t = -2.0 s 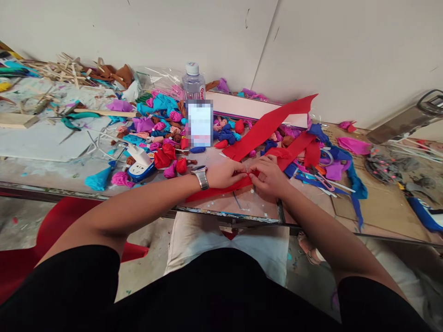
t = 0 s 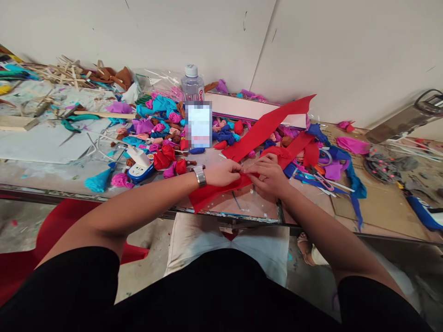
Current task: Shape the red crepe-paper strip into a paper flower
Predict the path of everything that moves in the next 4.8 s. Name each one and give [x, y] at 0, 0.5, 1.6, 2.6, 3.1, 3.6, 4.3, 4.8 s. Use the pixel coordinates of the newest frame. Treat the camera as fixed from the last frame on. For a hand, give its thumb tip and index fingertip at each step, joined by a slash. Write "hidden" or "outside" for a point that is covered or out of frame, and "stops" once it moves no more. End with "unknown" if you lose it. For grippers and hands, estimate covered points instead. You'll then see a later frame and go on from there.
left hand: [238, 177]/[240, 182] [240, 177]/[241, 182] [246, 176]/[238, 181] [247, 174]/[237, 180] [245, 177]/[240, 182] [239, 177]/[239, 182] [244, 176]/[239, 182] [247, 176]/[237, 181]

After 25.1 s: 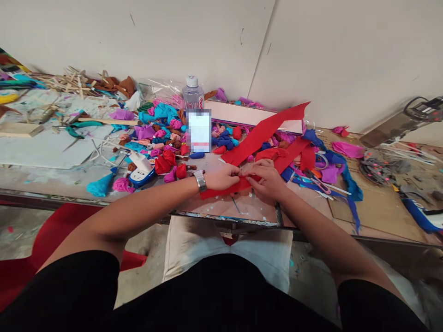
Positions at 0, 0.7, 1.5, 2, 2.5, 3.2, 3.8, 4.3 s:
left hand: [237, 180]/[240, 184] [245, 177]/[237, 182] [245, 180]/[238, 184] [246, 178]/[239, 183] [244, 179]/[239, 183] stops

